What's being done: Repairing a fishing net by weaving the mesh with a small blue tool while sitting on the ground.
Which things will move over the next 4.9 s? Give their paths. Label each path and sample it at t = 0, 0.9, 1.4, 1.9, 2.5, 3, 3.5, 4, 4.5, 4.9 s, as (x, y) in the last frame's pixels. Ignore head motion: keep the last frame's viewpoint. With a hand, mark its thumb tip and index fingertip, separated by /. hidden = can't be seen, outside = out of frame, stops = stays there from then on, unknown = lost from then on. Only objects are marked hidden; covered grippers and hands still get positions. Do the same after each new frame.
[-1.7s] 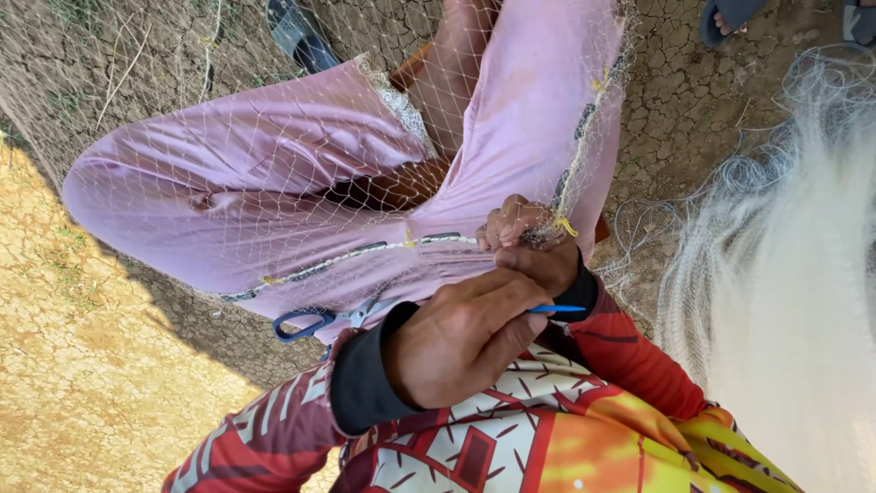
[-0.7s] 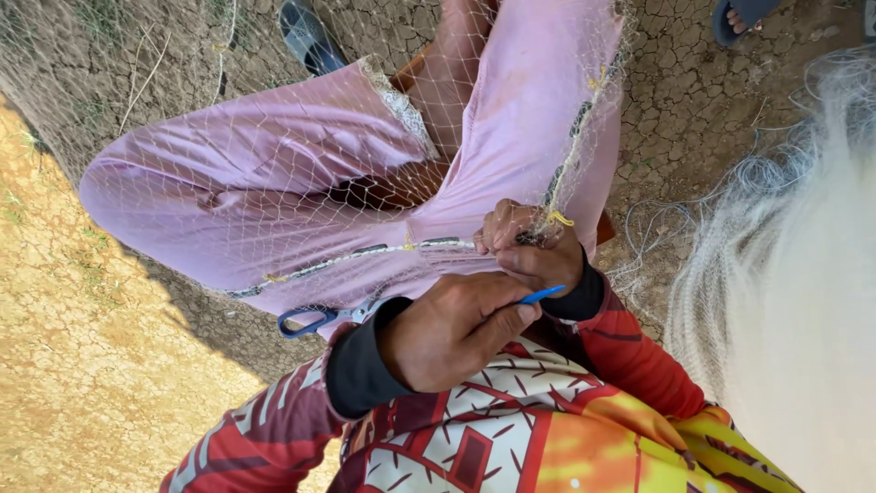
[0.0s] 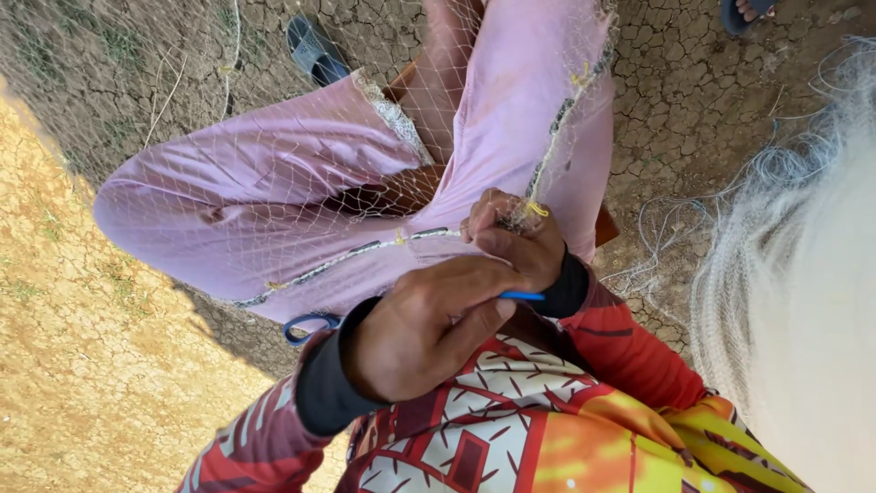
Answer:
blue netting needle: (517, 296) (432, 198) (432, 199) (458, 176) (376, 283) (417, 237) (428, 234) (442, 218) (416, 244) (481, 300)
fishing net with weighted rope edge: (389, 178) (370, 172) (361, 169) (368, 175) (378, 170) (378, 174) (373, 175) (367, 178) (367, 177) (367, 189)
left hand: (507, 301)/(527, 291) (416, 205)/(427, 193) (422, 208)/(427, 196) (461, 190)/(455, 157) (364, 288)/(373, 270) (434, 242)/(434, 214) (438, 235)/(443, 220) (436, 211)/(445, 201) (430, 237)/(433, 223) (473, 286)/(482, 269)
right hand: (482, 238)/(477, 235) (485, 191)/(481, 190) (479, 191)/(481, 198) (473, 194)/(481, 203) (469, 199)/(461, 198) (465, 203)/(467, 199) (468, 203)/(470, 199) (468, 211)/(473, 210) (466, 211)/(471, 209) (487, 233)/(487, 230)

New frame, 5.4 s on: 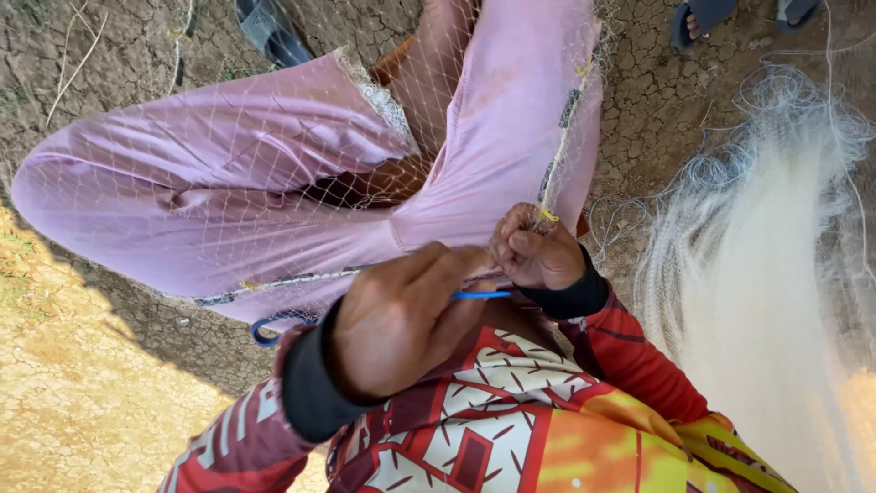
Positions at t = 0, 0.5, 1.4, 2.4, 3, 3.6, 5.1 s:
blue netting needle: (472, 294) (484, 229) (471, 210) (490, 204) (463, 244) (462, 239) (300, 275)
fishing net with weighted rope edge: (367, 178) (368, 177) (365, 177) (370, 180) (372, 176) (374, 179) (412, 177)
left hand: (483, 289)/(493, 257) (492, 252)/(498, 223) (478, 236)/(494, 226) (487, 230)/(491, 233) (464, 255)/(461, 238) (449, 232)/(436, 230) (338, 300)/(332, 273)
right hand: (515, 240)/(506, 235) (520, 230)/(514, 225) (544, 216)/(530, 213) (542, 217)/(528, 212) (513, 254)/(506, 251) (517, 248)/(507, 244) (501, 225)/(493, 223)

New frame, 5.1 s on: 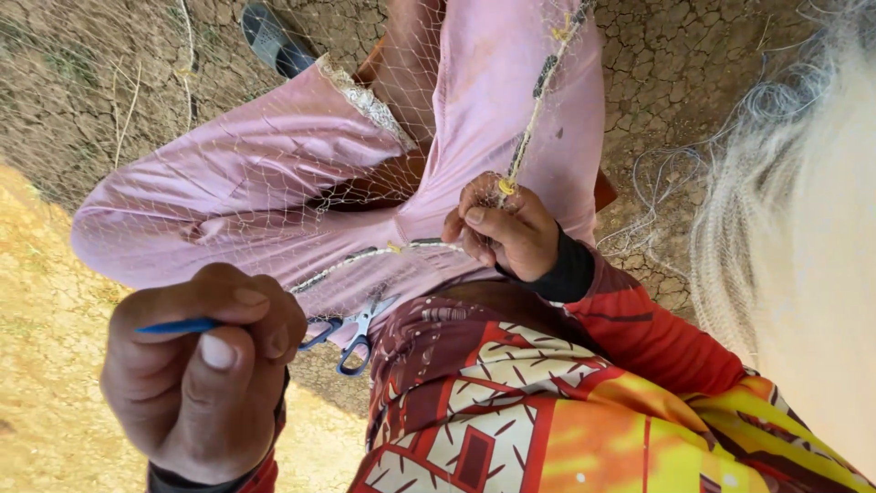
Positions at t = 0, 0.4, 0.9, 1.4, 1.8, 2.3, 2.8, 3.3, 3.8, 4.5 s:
blue netting needle: (185, 326) (190, 285) (227, 285) (198, 286) (179, 240) (274, 188) (396, 262) (418, 220) (442, 222) (364, 340)
fishing net with weighted rope edge: (376, 185) (385, 182) (392, 184) (391, 185) (383, 187) (389, 193) (371, 174) (363, 174) (361, 174) (362, 187)
left hand: (225, 344)/(230, 315) (232, 308)/(239, 274) (261, 306)/(269, 279) (243, 309)/(246, 278) (233, 271)/(238, 241) (313, 238)/(328, 206) (408, 273)/(432, 242) (409, 221)/(411, 214) (433, 238)/(436, 204) (363, 349)/(389, 337)
right hand: (478, 217)/(471, 216) (478, 230)/(464, 224) (470, 228)/(463, 226) (474, 233)/(468, 231) (473, 235)/(469, 226) (471, 251)/(475, 236) (473, 217)/(464, 218) (476, 208)/(468, 214) (472, 211)/(460, 214) (460, 218)/(454, 225)

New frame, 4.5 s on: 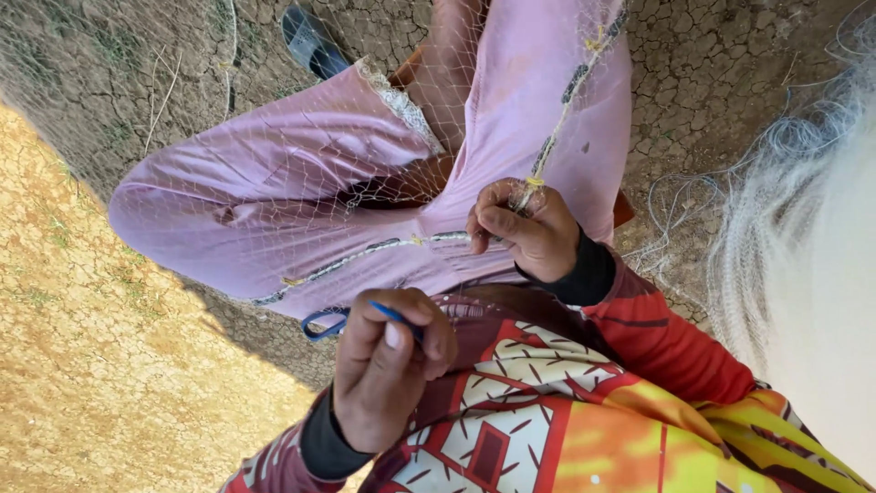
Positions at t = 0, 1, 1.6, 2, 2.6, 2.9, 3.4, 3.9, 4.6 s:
blue netting needle: (397, 319) (173, 121) (419, 284) (517, 309) (499, 298) (448, 259) (452, 265) (456, 262) (434, 408)
fishing net with weighted rope edge: (397, 175) (409, 181) (412, 180) (384, 187) (376, 193) (392, 187) stops
left hand: (396, 327)/(421, 319) (80, 118)/(123, 86) (415, 298)/(398, 301) (494, 321)/(515, 316) (481, 321)/(506, 288) (434, 273)/(445, 248) (439, 273)/(451, 254) (482, 292)/(498, 272) (461, 492)/(454, 451)
right hand: (491, 214)/(483, 221) (493, 251)/(486, 251) (497, 250)/(492, 251) (493, 261)/(498, 248) (505, 255)/(500, 253) (537, 228)/(520, 240) (561, 196)/(512, 245) (551, 202)/(502, 244) (497, 254)/(483, 240)

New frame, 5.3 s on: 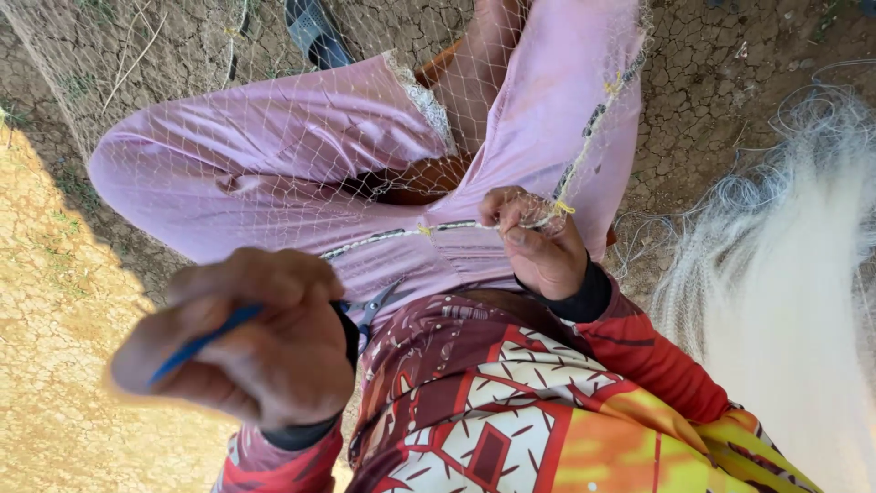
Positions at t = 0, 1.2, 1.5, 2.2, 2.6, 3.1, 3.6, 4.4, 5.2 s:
blue netting needle: (219, 333) (452, 237) (464, 232) (453, 298) (455, 297) (513, 308) (517, 300) (474, 241) (439, 273)
left hand: (195, 334)/(189, 316) (486, 247)/(483, 243) (447, 238)/(465, 230) (466, 327)/(469, 306) (462, 309)/(456, 264) (500, 319)/(505, 279) (494, 306)/(503, 271) (461, 246)/(474, 226) (448, 294)/(448, 260)
right hand: (513, 238)/(507, 235) (491, 234)/(486, 228) (501, 221)/(494, 241) (510, 232)/(496, 237) (505, 242)/(497, 240) (516, 256)/(506, 246) (513, 249)/(511, 242) (509, 238)/(506, 236) (504, 238)/(494, 224)

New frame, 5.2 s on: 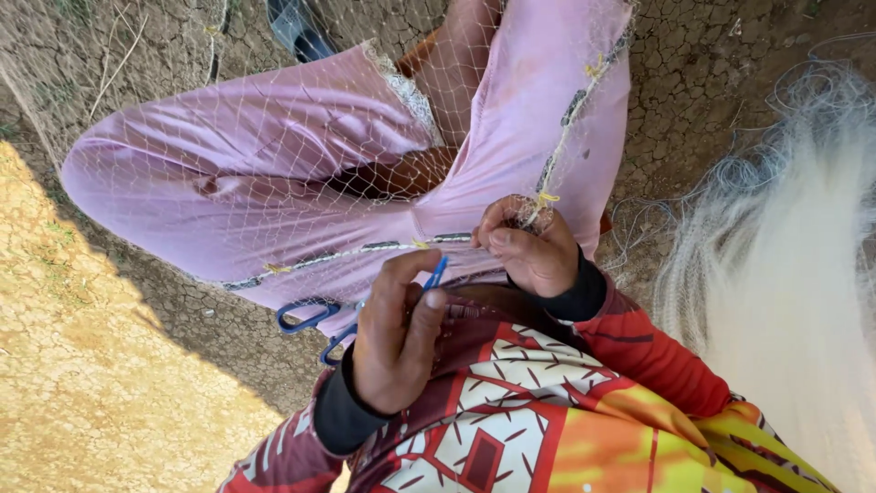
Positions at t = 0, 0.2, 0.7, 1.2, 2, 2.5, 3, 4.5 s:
blue netting needle: (434, 277) (471, 294) (493, 304) (493, 304) (515, 310) (520, 300) (418, 248) (497, 225)
fishing net with weighted rope edge: (387, 171) (401, 175) (409, 177) (407, 179) (393, 176) (376, 183) (384, 171) (389, 173)
left hand: (443, 298)/(442, 263) (466, 292)/(484, 268) (478, 300)/(504, 279) (477, 301)/(507, 279) (511, 312)/(521, 281) (498, 315)/(529, 304) (433, 268)/(457, 221) (495, 247)/(499, 200)
right hand: (501, 238)/(490, 225) (495, 245)/(486, 235) (505, 251)/(489, 254) (510, 256)/(496, 248) (515, 258)/(500, 251) (501, 268)/(499, 260) (506, 233)/(499, 237) (503, 248)/(491, 240)

